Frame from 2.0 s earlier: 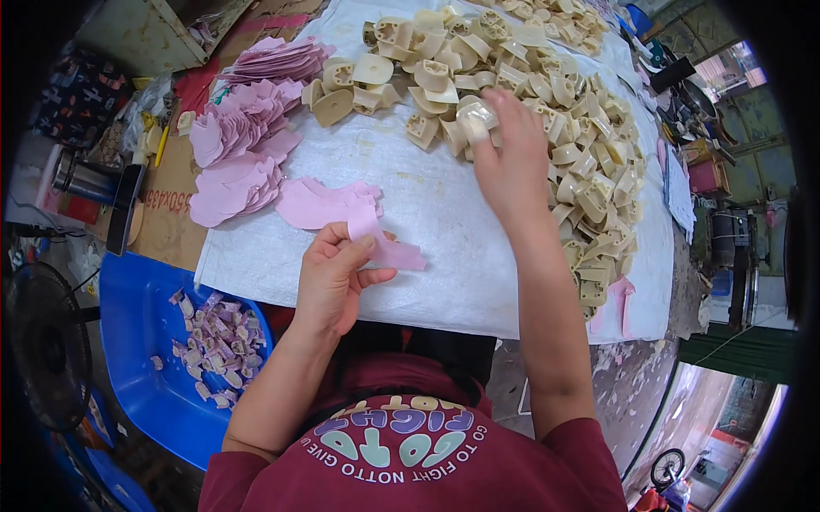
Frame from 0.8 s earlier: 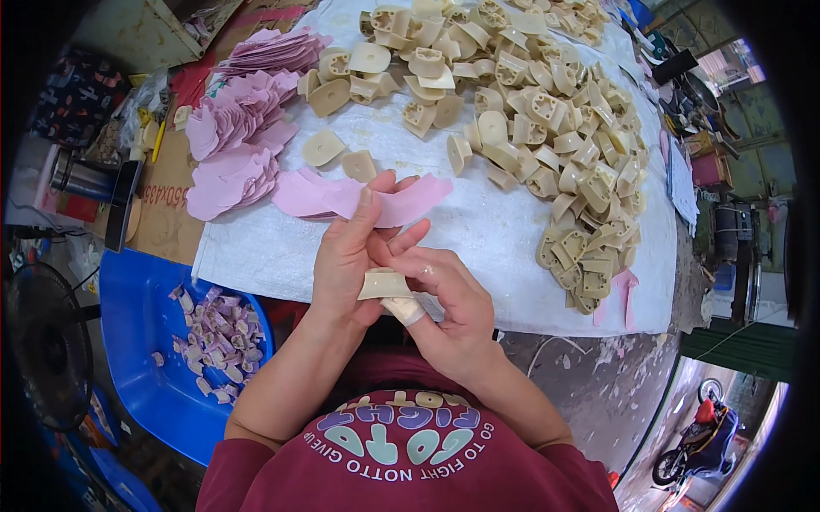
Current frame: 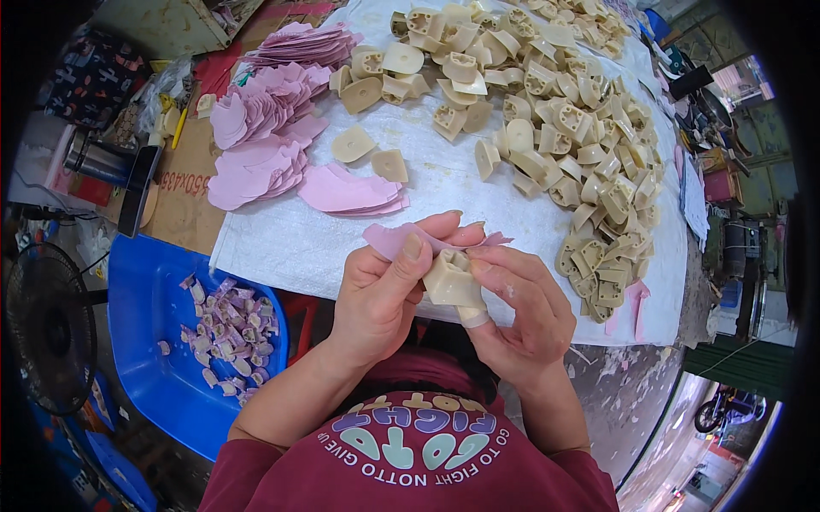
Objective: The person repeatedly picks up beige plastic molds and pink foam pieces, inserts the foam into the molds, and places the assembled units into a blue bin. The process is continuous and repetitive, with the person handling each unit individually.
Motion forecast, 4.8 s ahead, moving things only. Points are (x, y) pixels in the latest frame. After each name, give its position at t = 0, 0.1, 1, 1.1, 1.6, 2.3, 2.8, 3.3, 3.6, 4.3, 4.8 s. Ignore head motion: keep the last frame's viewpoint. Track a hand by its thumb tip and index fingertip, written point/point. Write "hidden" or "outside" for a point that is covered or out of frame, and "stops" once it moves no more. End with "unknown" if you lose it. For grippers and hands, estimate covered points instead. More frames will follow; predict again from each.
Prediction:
beige plastic heel mold: (451, 280) (452, 289) (459, 269) (463, 266) (453, 286) (454, 268) (428, 271) (453, 292) (454, 273) (452, 275) (455, 283)
pink foam strip: (433, 243) (432, 245) (449, 249) (449, 253) (446, 272) (444, 246) (463, 262) (472, 281) (441, 273) (464, 282) (452, 279)
left hand: (417, 240)/(453, 210) (409, 239)/(448, 210) (435, 258)/(448, 254) (448, 272)/(452, 263) (437, 285)/(467, 235) (437, 256)/(438, 251) (422, 296)/(419, 277) (432, 316)/(440, 305) (440, 297)/(452, 281) (440, 286)/(447, 278) (454, 291)/(449, 276)
right hand: (464, 292)/(478, 267) (468, 299)/(484, 271) (477, 299)/(485, 275) (476, 297)/(481, 273) (470, 299)/(470, 280) (452, 280)/(457, 269) (460, 309)/(506, 222) (497, 295)/(476, 275) (472, 289)/(462, 260) (474, 302)/(467, 273) (471, 300)/(472, 280)

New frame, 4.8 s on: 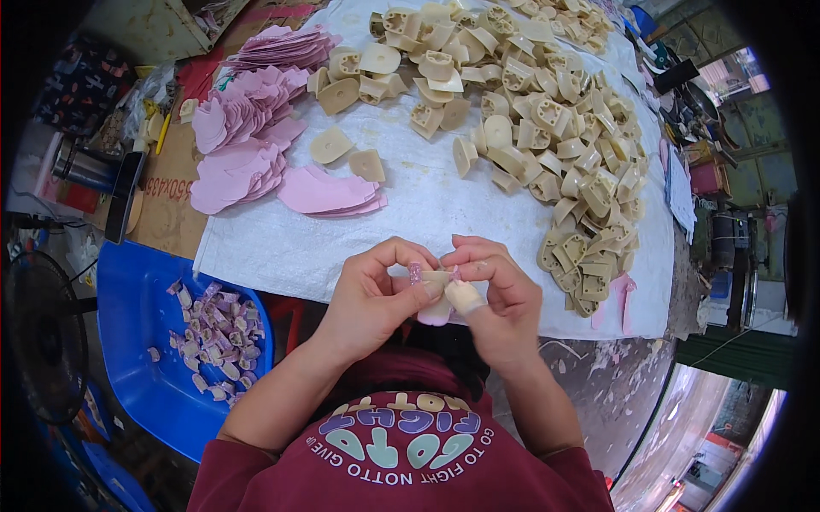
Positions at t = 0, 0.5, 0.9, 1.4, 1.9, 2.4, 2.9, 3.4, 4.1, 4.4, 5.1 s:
beige plastic heel mold: (433, 280) (433, 271) (413, 253) (412, 267) (411, 262) (437, 258) (437, 285) (442, 270) (438, 250) (436, 252) (436, 269)
pink foam strip: (430, 276) (434, 269) (399, 256) (411, 255) (410, 246) (437, 258) (445, 269) (438, 290) (441, 226) (438, 235) (433, 248)
left hand: (432, 288)/(427, 274) (417, 278)/(421, 256) (382, 229)/(415, 209) (392, 219)/(400, 189) (405, 230)/(412, 192) (436, 292)/(407, 174) (410, 301)/(432, 249) (448, 290)/(432, 251) (446, 272)/(421, 233) (427, 260)/(424, 217) (424, 242)/(446, 229)
right hand: (450, 297)/(450, 277) (446, 281)/(446, 268) (426, 298)/(427, 271) (418, 265)/(409, 222) (409, 279)/(404, 230) (444, 281)/(429, 219) (463, 274)/(447, 259) (468, 250)/(447, 241) (468, 244)/(445, 219) (461, 246)/(447, 215) (451, 250)/(431, 270)

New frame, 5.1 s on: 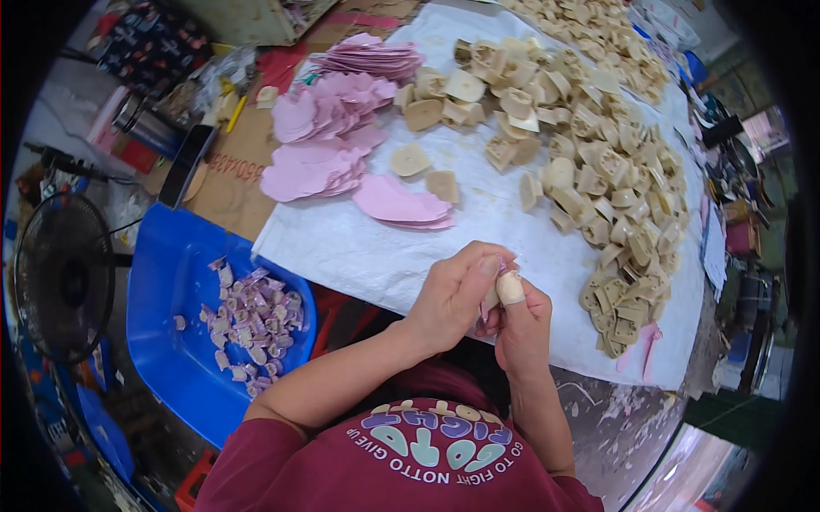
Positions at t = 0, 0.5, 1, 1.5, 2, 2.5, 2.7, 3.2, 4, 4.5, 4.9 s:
beige plastic heel mold: (442, 187) (442, 187) (442, 187) (442, 187) (442, 187) (442, 187) (442, 187) (442, 187) (440, 184) (475, 187) (541, 259)
small stack of pink foam strips: (402, 206) (402, 206) (402, 206) (402, 206) (402, 206) (402, 206) (402, 206) (402, 206) (401, 204) (430, 205) (425, 213)
left hand: (490, 264)/(508, 256) (251, 269)/(261, 278) (470, 356)/(480, 320) (464, 336)/(475, 325) (460, 334)/(480, 327) (472, 343)/(489, 322) (464, 337)/(475, 323) (471, 326)/(484, 316) (407, 243)/(412, 211) (443, 250)/(449, 215) (433, 269)/(449, 226)
right hand: (508, 275)/(486, 291) (450, 302)/(465, 278) (474, 324)/(503, 290) (476, 329)/(506, 290) (477, 320)/(496, 282) (462, 323)/(500, 277) (465, 329)/(498, 283) (467, 318)/(493, 280) (450, 191)/(456, 168) (490, 205)/(483, 180) (563, 263)/(563, 232)

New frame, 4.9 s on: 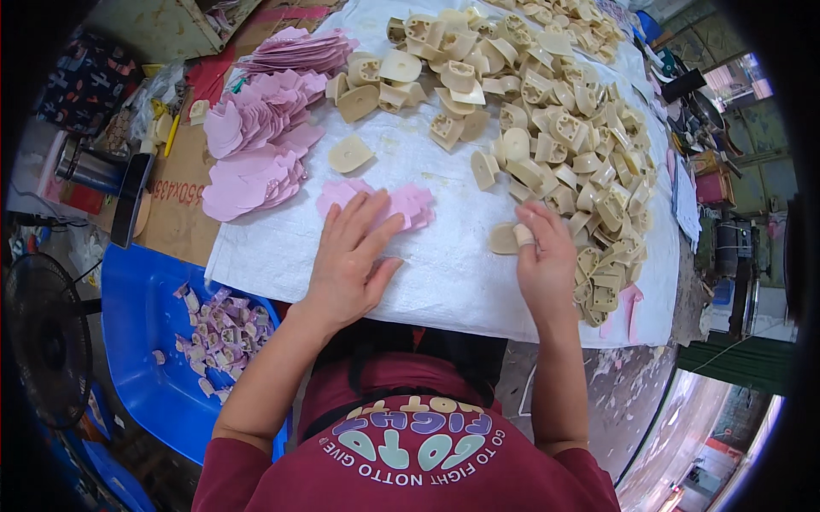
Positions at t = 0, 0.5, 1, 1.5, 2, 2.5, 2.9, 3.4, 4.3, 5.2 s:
beige plastic heel mold: (506, 238) (505, 241) (505, 239) (505, 237) (480, 282) (448, 309) (457, 289) (450, 291) (466, 282) (443, 302)
pink foam strip: hidden (370, 197) (432, 157) (404, 254) (409, 245) (426, 269) (430, 267) (444, 270) (443, 283) (467, 281)
left hand: (392, 264)/(401, 218) (307, 273)/(297, 240) (371, 257)/(375, 227) (391, 237)/(412, 227) (386, 234)/(407, 225) (404, 263)/(439, 244) (423, 270)/(442, 257) (431, 278)/(440, 277) (440, 274)/(455, 260) (424, 316)/(421, 300)
right hand: (530, 239)/(526, 207) (361, 225)/(359, 209) (456, 163)/(440, 162) (499, 251)/(517, 219) (475, 297)/(491, 252) (454, 315)/(471, 296) (469, 301)/(483, 282) (459, 311)/(460, 288) (455, 297)/(459, 277) (491, 305)/(496, 246)

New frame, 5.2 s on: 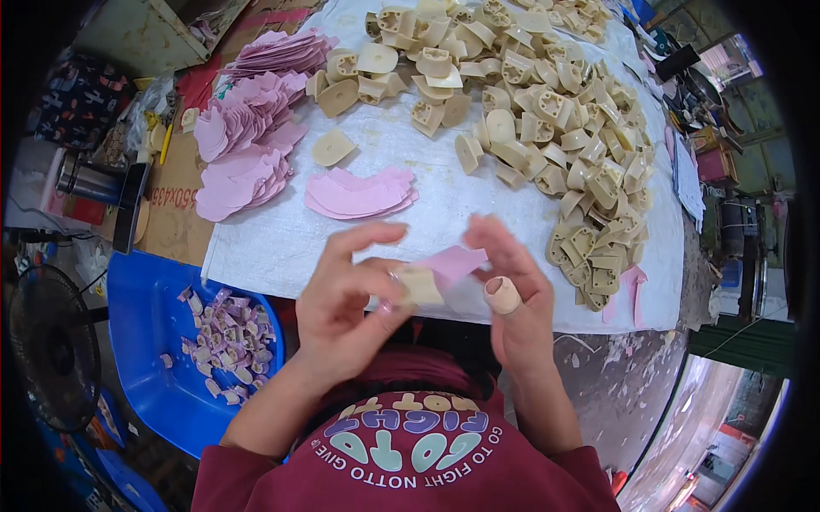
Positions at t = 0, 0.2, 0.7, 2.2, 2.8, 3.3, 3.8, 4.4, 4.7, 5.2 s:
beige plastic heel mold: (418, 285) (440, 312) (435, 270) (433, 246) (424, 262) (423, 262) (436, 268) (449, 282) (455, 268) (446, 257)
pink foam strip: (446, 265) (461, 286) (441, 281) (424, 249) (426, 244) (409, 249) (437, 268) (449, 265) (458, 249) (450, 237)
left hand: (404, 303)/(398, 286) (413, 329)/(423, 320) (424, 290)/(433, 281) (413, 234)/(431, 214) (407, 224)/(418, 189) (418, 260)/(407, 192) (434, 299)/(426, 190) (432, 303)/(439, 257) (456, 284)/(452, 242) (455, 276)/(438, 231)
right hand: (474, 289)/(478, 229) (497, 295)/(472, 274) (450, 299)/(453, 264) (452, 282)/(449, 260) (435, 253)/(426, 210) (420, 284)/(418, 226) (457, 268)/(436, 229) (469, 271)/(454, 250) (479, 253)/(460, 233) (476, 249)/(453, 228)

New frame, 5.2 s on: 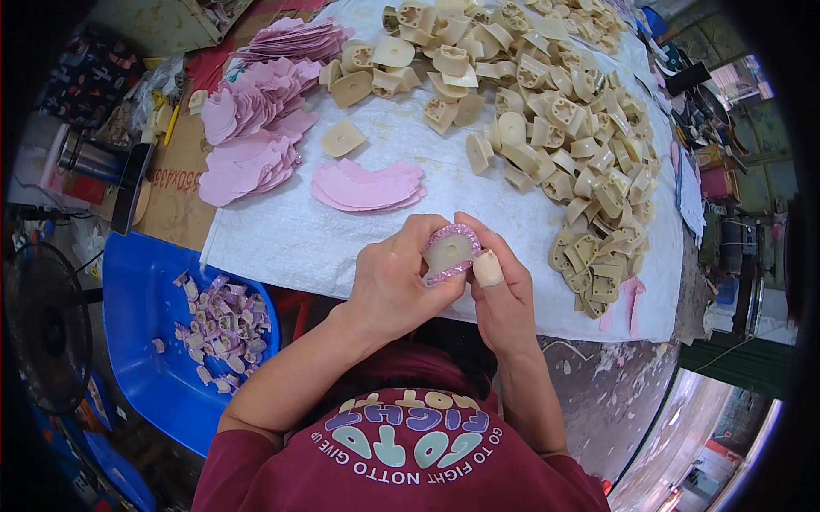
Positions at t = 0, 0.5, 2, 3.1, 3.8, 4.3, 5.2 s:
beige plastic heel mold: (450, 253) (341, 261) hidden hidden hidden hidden hidden
pink foam strip: (455, 233) (350, 250) hidden hidden hidden hidden hidden
beige plastic heel mold: (479, 152) (479, 152) (487, 188) (443, 275) (442, 263) (442, 277) (450, 272)
pink foam strip: hidden hidden (384, 189) (421, 239) (428, 243) (422, 279) (432, 255)
left hand: (457, 272)/(443, 227) (352, 272)/(330, 236) (347, 174)/(378, 162) (400, 230)/(435, 212) (411, 250)/(429, 244) (429, 270)/(435, 243) (428, 264)/(434, 258)
right hand: (480, 246)/(457, 225) (386, 254)/(386, 212) (493, 203)/(485, 176) (451, 283)/(469, 261) (459, 288)/(462, 264) (461, 288)/(458, 270) (435, 282)/(449, 270)

